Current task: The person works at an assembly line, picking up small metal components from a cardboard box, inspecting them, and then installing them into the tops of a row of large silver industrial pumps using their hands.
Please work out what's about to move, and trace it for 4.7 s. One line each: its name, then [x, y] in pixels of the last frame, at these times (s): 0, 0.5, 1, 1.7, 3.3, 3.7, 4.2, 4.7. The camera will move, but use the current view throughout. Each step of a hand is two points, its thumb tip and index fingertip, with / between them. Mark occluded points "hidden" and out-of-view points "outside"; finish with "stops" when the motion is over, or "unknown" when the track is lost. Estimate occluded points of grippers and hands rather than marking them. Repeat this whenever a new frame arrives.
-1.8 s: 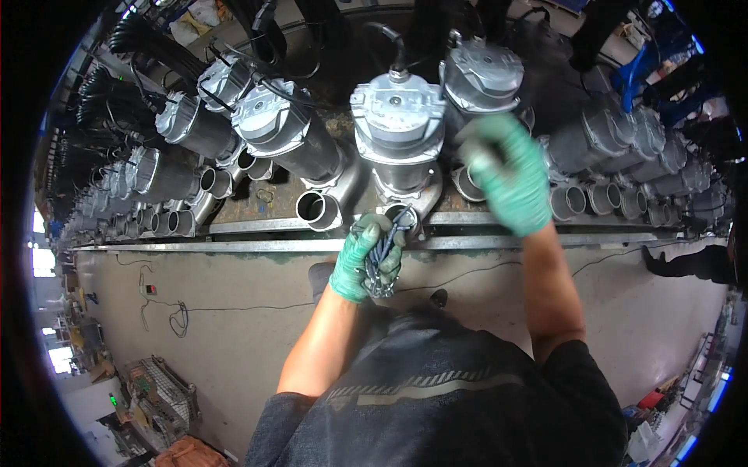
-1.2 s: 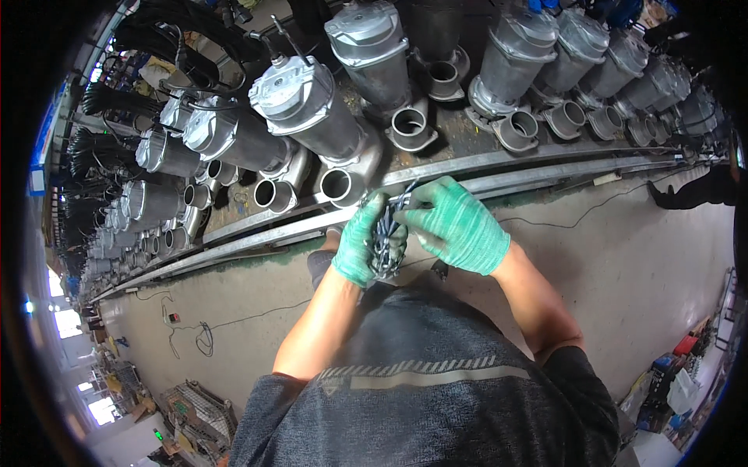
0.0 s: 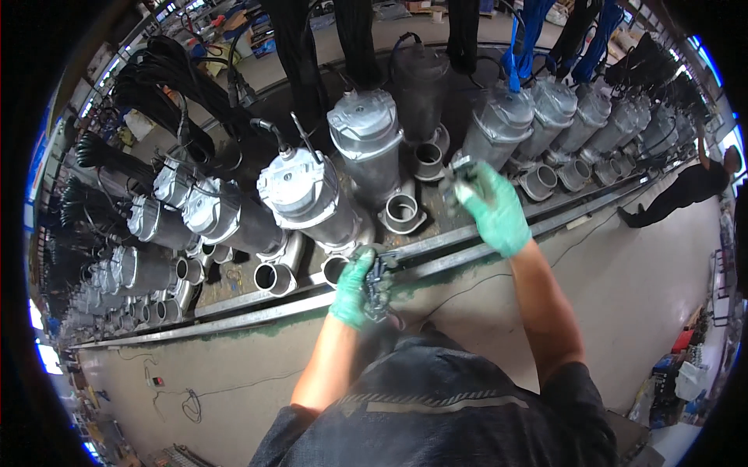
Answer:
bunch of black-sleeved metal clips: [378, 286] [348, 282] stops
single black-sleeved metal clip: [456, 170] [408, 65] [386, 81] [381, 83] [382, 90] [388, 88] [383, 78] hidden
left hand: [368, 247]/[390, 259] [344, 253]/[353, 255] [343, 254]/[352, 254] [342, 251]/[349, 251] stops
right hand: [459, 186]/[450, 174] [405, 79]/[405, 72] [383, 89]/[384, 76] [377, 88]/[380, 80] [377, 96]/[383, 85] [381, 94]/[382, 87] [375, 83]/[383, 65] [358, 75]/[368, 66]

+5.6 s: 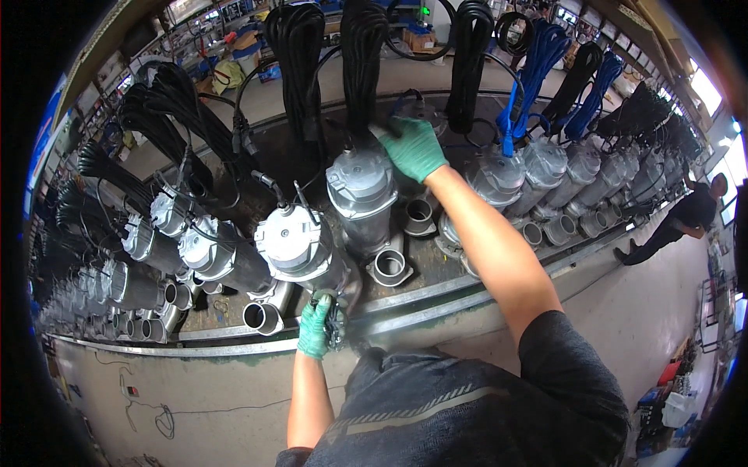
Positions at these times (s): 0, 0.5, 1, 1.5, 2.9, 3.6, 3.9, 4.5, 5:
bunch of black-sleeved metal clips: [334, 323] [334, 328] [335, 326] [335, 328] [342, 325] [392, 333] [411, 340] [406, 338] [288, 303]
single black-sleeved metal clip: hidden hidden hidden hidden hidden hidden hidden [412, 293] [456, 130]
left hand: [329, 298]/[334, 297] [326, 299]/[330, 298] [327, 296]/[331, 293] [328, 302]/[334, 304] [337, 296]/[345, 298] [392, 302]/[395, 298] [421, 303]/[413, 291] [407, 304]/[411, 297] [247, 269]/[258, 253]
right hand: [372, 129]/[380, 128] [367, 128]/[379, 133] [368, 130]/[369, 120] [379, 131]/[370, 144] [388, 127]/[387, 128] [415, 301]/[403, 286] [424, 319]/[418, 303] [431, 295]/[426, 289] [452, 135]/[452, 122]

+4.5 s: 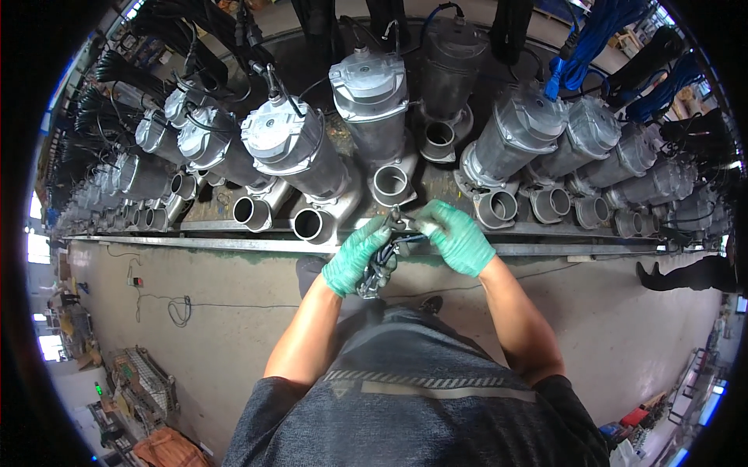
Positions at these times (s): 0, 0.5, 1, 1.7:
bunch of black-sleeved metal clips: [379, 266] [251, 196] [253, 123] [257, 121]
single black-sleeved metal clip: [400, 218] [492, 53] [507, 36] [452, 12]
left hand: [388, 229]/[399, 223] [219, 157]/[233, 141] [222, 92]/[234, 78] [224, 88]/[239, 75]
right hand: [420, 226]/[418, 219] [484, 56]/[490, 44] [507, 34]/[507, 33] [446, 20]/[448, 16]

